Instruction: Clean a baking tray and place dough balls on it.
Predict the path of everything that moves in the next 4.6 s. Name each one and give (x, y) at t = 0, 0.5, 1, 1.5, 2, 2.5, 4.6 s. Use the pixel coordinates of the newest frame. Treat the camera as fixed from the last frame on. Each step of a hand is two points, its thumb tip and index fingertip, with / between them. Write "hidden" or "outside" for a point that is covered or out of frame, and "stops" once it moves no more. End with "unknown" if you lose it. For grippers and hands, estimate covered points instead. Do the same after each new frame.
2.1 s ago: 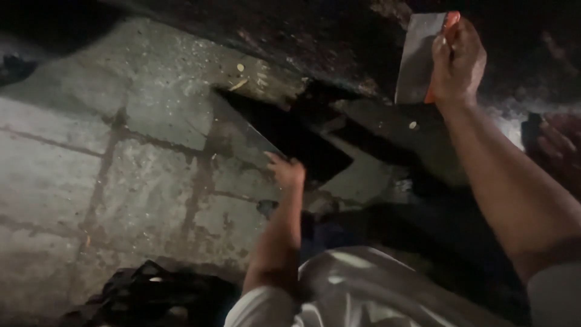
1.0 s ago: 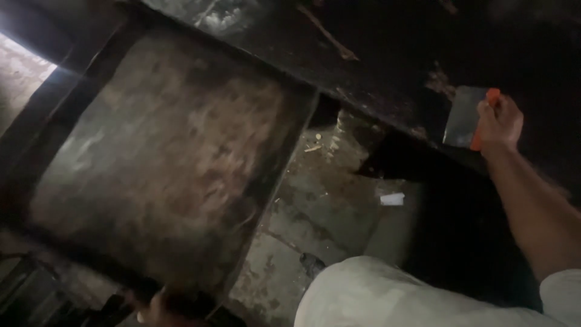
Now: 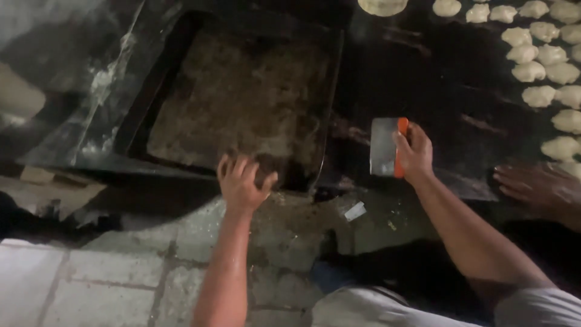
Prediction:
dark metal baking tray: (238, 102) (242, 98) (249, 89) (246, 94) stops
metal scraper with orange handle: (389, 147) (384, 145) hidden hidden hidden hidden (327, 130)
left hand: (275, 178)/(254, 160) (286, 171)/(267, 163) (290, 161)/(273, 133) (231, 155)/(208, 127) (233, 154)/(209, 128) (226, 147)/(194, 129) (240, 140)/(213, 130)
right hand: (397, 135)/(400, 128) (390, 127)/(396, 116) (365, 125)/(372, 120) (361, 256)/(373, 246) (370, 147)/(392, 123) (394, 145)/(397, 120) unknown

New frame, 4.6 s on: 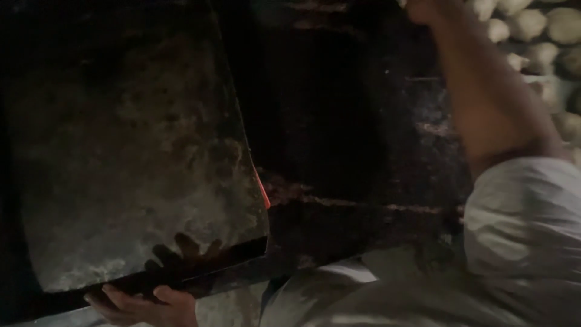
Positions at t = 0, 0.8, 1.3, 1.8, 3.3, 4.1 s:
pale dough ball: hidden (342, 199) (358, 174) (318, 229) (345, 145) (331, 210)
left hand: (149, 280)/(106, 282) (166, 295)/(121, 286) (205, 306)/(176, 302) outside (113, 291)/(112, 279) (116, 290)/(115, 281)

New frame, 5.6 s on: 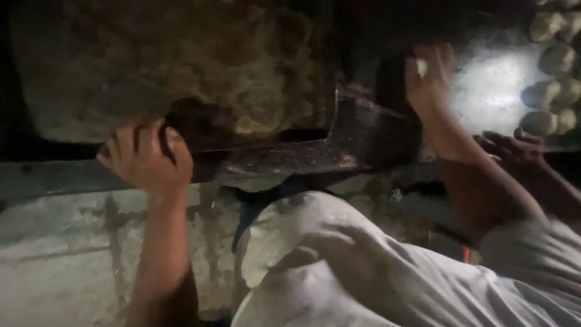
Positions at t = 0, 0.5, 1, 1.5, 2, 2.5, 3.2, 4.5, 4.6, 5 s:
pale dough ball: (422, 68) (381, 79) (340, 94) (283, 110) (289, 105) stops
pale dough ball: (538, 123) (538, 123) (538, 123) (538, 123) (538, 123) (538, 123) (512, 108) (381, 104) (384, 103) (398, 99)
left hand: (164, 128)/(161, 118) (166, 127)/(162, 118) (169, 128)/(161, 124) (167, 127)/(161, 125) (167, 126)/(158, 124) (168, 129)/(161, 123) (148, 138)/(146, 143) (165, 126)/(161, 121) (165, 127)/(161, 121) (168, 130)/(162, 122)
right hand: (409, 69)/(416, 55) (379, 80)/(383, 63) (333, 103)/(344, 74) (290, 128)/(266, 91) (284, 104)/(279, 82) (385, 111)/(404, 78) (506, 108)/(511, 101) (376, 118)/(375, 106) (384, 120)/(386, 108) (372, 103)/(372, 93)

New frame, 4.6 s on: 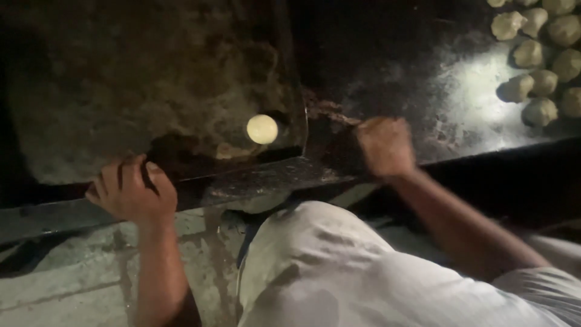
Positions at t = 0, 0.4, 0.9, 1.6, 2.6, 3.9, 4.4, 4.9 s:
pale dough ball: (356, 115) (369, 110) (386, 103) (355, 110) (363, 110) (375, 71) (348, 91) (357, 116)
right hand: (360, 132)/(360, 120) (346, 117)/(345, 107) (372, 102)/(376, 87) (353, 105)/(352, 92) (357, 68)/(344, 50) (362, 72)/(365, 59) (345, 95)/(347, 76) (345, 109)/(343, 85)

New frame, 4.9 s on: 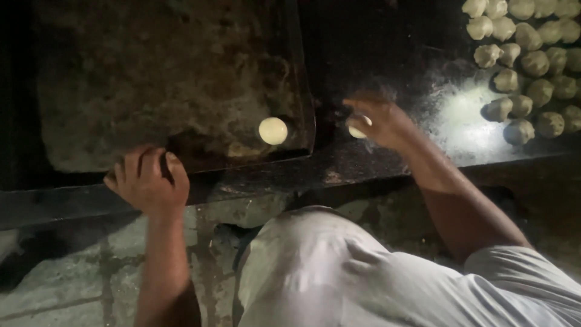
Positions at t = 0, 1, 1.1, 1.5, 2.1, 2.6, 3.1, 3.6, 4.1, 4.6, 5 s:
pale dough ball: (360, 126) (318, 136) (346, 44) (306, 58) (286, 56) (254, 75) (254, 75) (258, 69) (262, 72) stops
pale dough ball: (497, 109) (497, 109) (497, 109) (497, 109) (497, 109) (497, 109) (497, 109) (497, 109) (497, 109) (494, 111) (479, 84)
left hand: (163, 154)/(162, 152) (228, 82)/outside (242, 96)/outside (185, 93)/outside (142, 85)/outside (170, 42)/(160, 15) (242, 65)/(230, 52) (252, 51)/(237, 29) (247, 43)/outside (184, 192)/(170, 181) (172, 194)/(165, 193)
right hand: (350, 118)/(348, 98) (334, 120)/(317, 86) (347, 55)/(322, 26) (302, 49)/(295, 6) (251, 87)/(258, 10) (267, 97)/(269, 28) (404, 112)/(410, 97) (406, 110)/(411, 98) (411, 109)/(414, 99) (487, 110)/(500, 100) (470, 98)/(479, 91)

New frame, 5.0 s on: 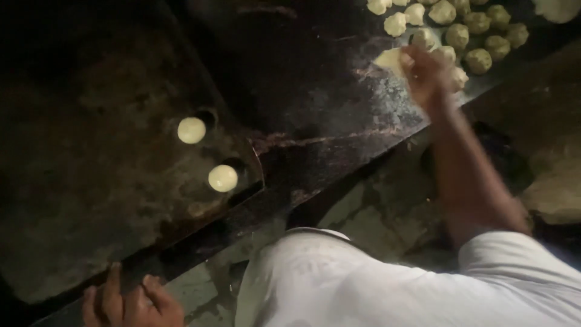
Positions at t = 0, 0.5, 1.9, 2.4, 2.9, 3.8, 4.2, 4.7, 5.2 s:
pale dough ball: (392, 61) (335, 120) (242, 102) (289, 94) (322, 16) (266, 68) (190, 147) (163, 75) (174, 93)
left hand: (153, 280)/(148, 280) (152, 284)/(136, 277) (163, 104)/outside (231, 84)/outside (292, 68)/outside (178, 115)/outside (24, 177)/(41, 15) outside (177, 102)/(155, 84)
right hand: (390, 76)/(395, 66) (346, 81)/(342, 75) (267, 102)/(244, 64) (317, 73)/(289, 46) (345, 37)/outside (244, 99)/(243, 40) (167, 200)/(150, 127) (170, 81)/(170, 41) (349, 118)/(346, 109)

